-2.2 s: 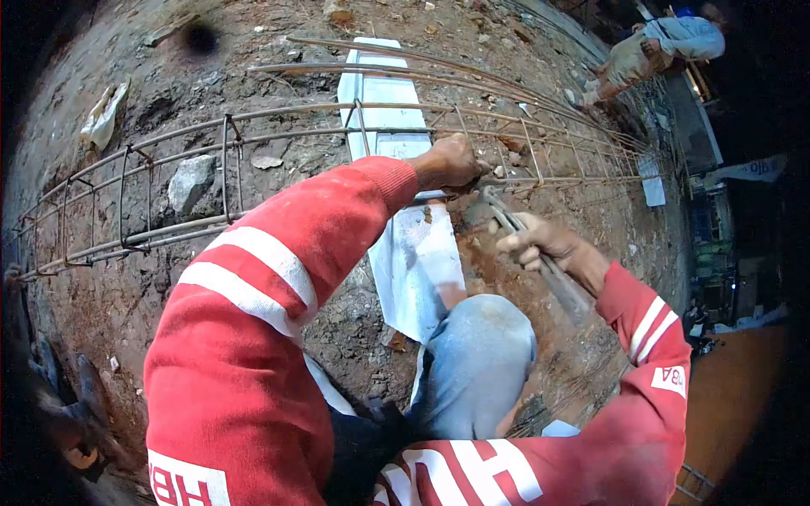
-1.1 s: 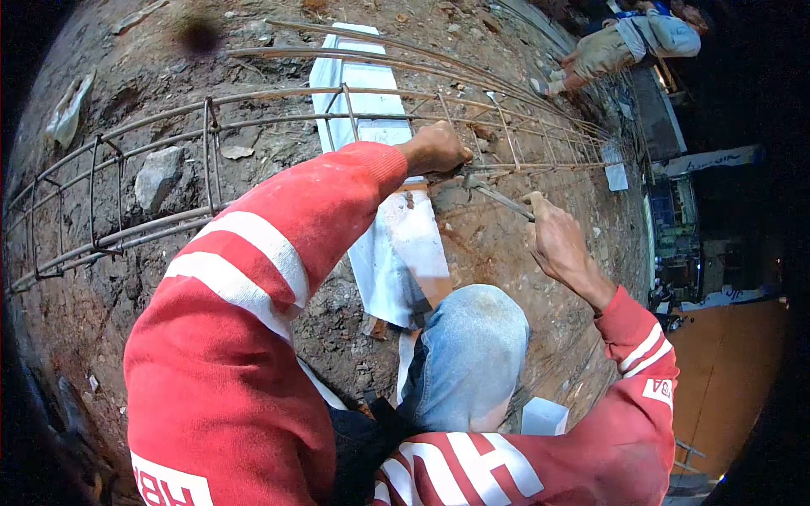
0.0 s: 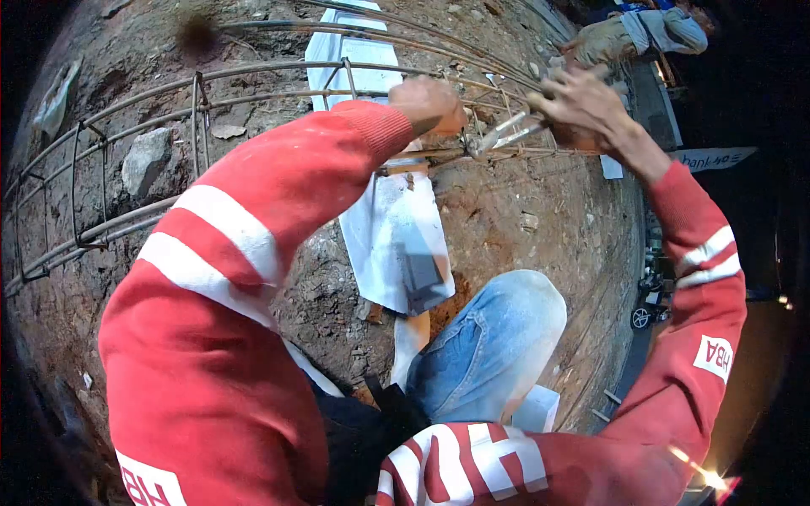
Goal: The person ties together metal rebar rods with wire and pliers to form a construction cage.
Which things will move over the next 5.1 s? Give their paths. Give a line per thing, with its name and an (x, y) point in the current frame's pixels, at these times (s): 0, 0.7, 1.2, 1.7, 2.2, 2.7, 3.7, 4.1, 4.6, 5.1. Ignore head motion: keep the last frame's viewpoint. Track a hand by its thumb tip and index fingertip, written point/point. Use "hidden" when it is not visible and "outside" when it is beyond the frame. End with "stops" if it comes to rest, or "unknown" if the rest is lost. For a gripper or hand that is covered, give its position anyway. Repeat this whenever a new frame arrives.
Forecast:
long-handled steel pliers: (511, 130) (529, 173) (531, 179) (548, 186) (554, 175) (555, 169) (540, 184) (535, 190) (506, 149) (470, 105)
left hand: (459, 113)/(433, 118) (535, 185)/(544, 149) (549, 193)/(554, 162) (541, 190)/(558, 163) (544, 181)/(557, 142) (555, 188)/(558, 142) (559, 217)/(565, 183) (526, 186)/(525, 166) (440, 41)/(435, 20) outside
right hand: (554, 110)/(531, 98) (584, 172)/(574, 147) (583, 196)/(576, 179) (569, 193)/(555, 181) (570, 188)/(568, 172) (592, 164)/(589, 131) (580, 177)/(586, 172) (565, 238)/(564, 224) (479, 135)/(469, 126) (529, 87)/(515, 69)

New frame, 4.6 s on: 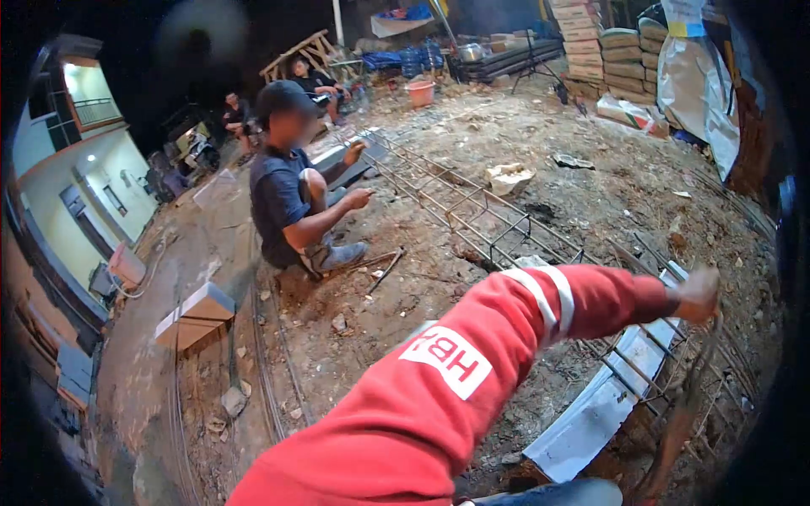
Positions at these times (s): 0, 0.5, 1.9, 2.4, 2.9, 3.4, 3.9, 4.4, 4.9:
long-handled steel pliers: (689, 418) (691, 371) hidden (615, 377) stops
thin tie wire piece: hidden hidden hidden hidden hidden (518, 205) (562, 146) (626, 223) (621, 355)
left hand: (704, 317)/(707, 298) (747, 257)/(744, 254) (604, 147)/(605, 155) (580, 165)/(580, 167) (529, 180)/(534, 173) (515, 201)/(512, 199) (562, 144)/(561, 148) (627, 227)/(633, 227) (621, 324)/(611, 318)
right hand: (681, 396)/(682, 389) (715, 346)/(719, 337) (641, 345)/(657, 334) (597, 185)/(601, 196) (551, 227)/(567, 242) (552, 230)/(570, 252) (556, 229)/(570, 252) (625, 227)/(623, 231) (630, 380)/(631, 378)

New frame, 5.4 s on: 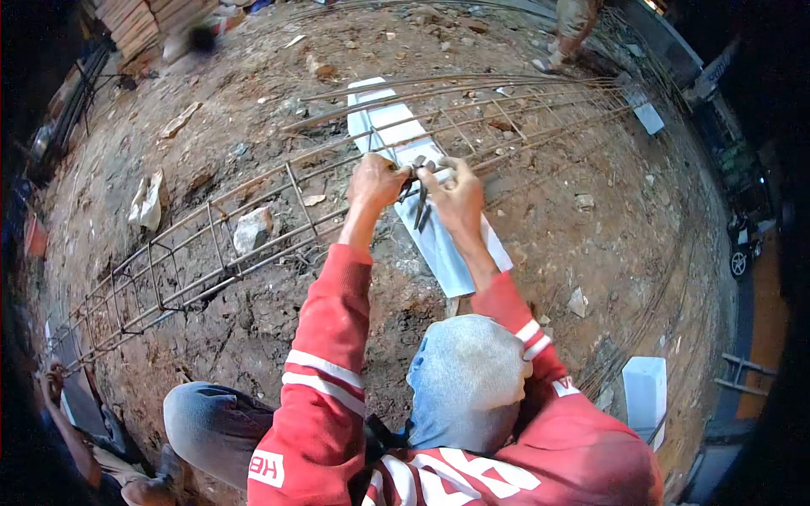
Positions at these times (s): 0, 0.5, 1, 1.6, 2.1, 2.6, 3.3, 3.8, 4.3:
long-handled steel pliers: (419, 190) (434, 159) (349, 181) (350, 206) (351, 223) stops
thin tie wire piece: (418, 171) (260, 137) (188, 164) (416, 192) (425, 191) (410, 187) (408, 197) (414, 188) (420, 193)
left hand: (410, 173)/(392, 184) (254, 139)/(256, 139) (173, 159)/(180, 158) (405, 191)/(400, 190) (423, 216)/(409, 209) (399, 194)/(401, 202) (407, 193)/(410, 195) (413, 191)/(421, 186) (407, 195)/(412, 194)
right hand: (427, 174)/(439, 171) (462, 104)/(479, 106) (336, 143)/(356, 138) (430, 199)/(429, 195) (456, 155)/(454, 150) (420, 171)/(422, 165) (410, 205)/(415, 197) (420, 183)/(422, 178) (423, 200)/(426, 192)

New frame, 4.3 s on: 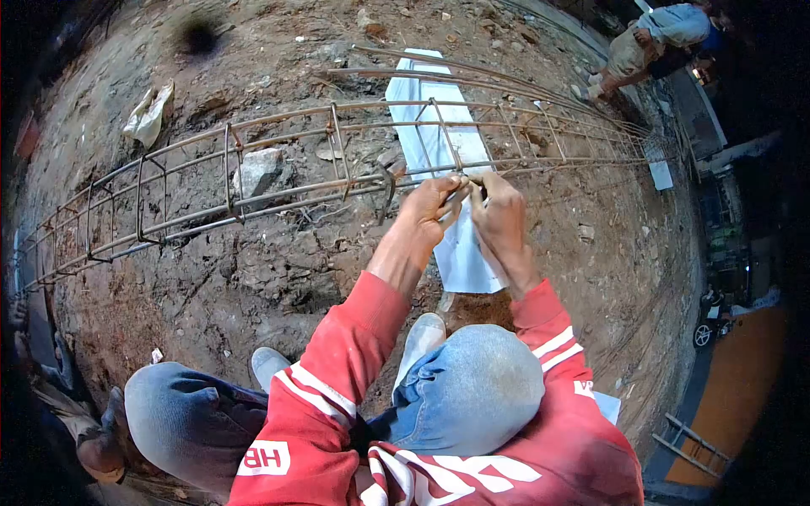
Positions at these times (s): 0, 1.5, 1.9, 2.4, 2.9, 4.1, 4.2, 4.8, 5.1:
long-handled steel pliers: (385, 194) (506, 227) (489, 218) (489, 216) (494, 223) (483, 212) (481, 211) (495, 206) (496, 174)
left hand: (453, 179)/(457, 180) (466, 155)/(436, 167) (468, 158)/(448, 170) (471, 162)/(440, 167) (461, 159)/(444, 150) (457, 158)/(446, 152) (457, 160)/(447, 154) (445, 153)/(442, 151) (451, 146)/(442, 145)
right hand: (468, 189)/(474, 182) (503, 235)/(497, 214) (490, 227)/(483, 210) (490, 223)/(491, 218) (491, 233)/(491, 234) (507, 244)/(507, 233) (504, 244)/(505, 232) (516, 233)/(515, 199) (532, 213)/(529, 188)

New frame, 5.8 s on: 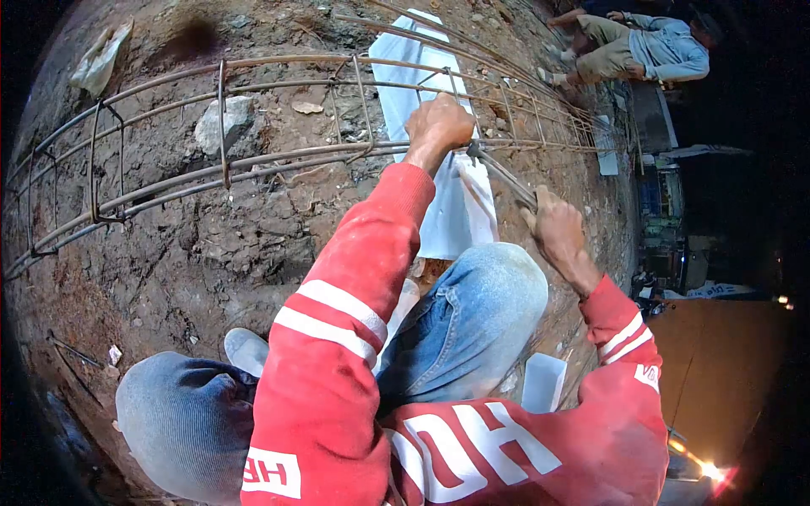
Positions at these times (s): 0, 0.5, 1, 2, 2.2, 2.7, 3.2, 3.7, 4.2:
long-handled steel pliers: (510, 181) (498, 187) (483, 189) (507, 236) (505, 237) (529, 230) (609, 180) (449, 171) (492, 162)
left hand: (461, 121)/(449, 117) (459, 121)/(450, 118) (458, 124)/(445, 122) (505, 174)/(504, 173) (504, 176)/(502, 171) (476, 157)/(482, 147) (455, 18)/(445, 3) (506, 40)/(485, 21) (555, 81)/(548, 68)
right hand: (525, 212)/(540, 194) (506, 229)/(511, 216) (488, 231)/(489, 233) (499, 250)/(487, 235) (491, 254)/(487, 247) (515, 252)/(513, 209) (573, 154)/(583, 128) (427, 137)/(447, 105) (562, 83)/(554, 70)

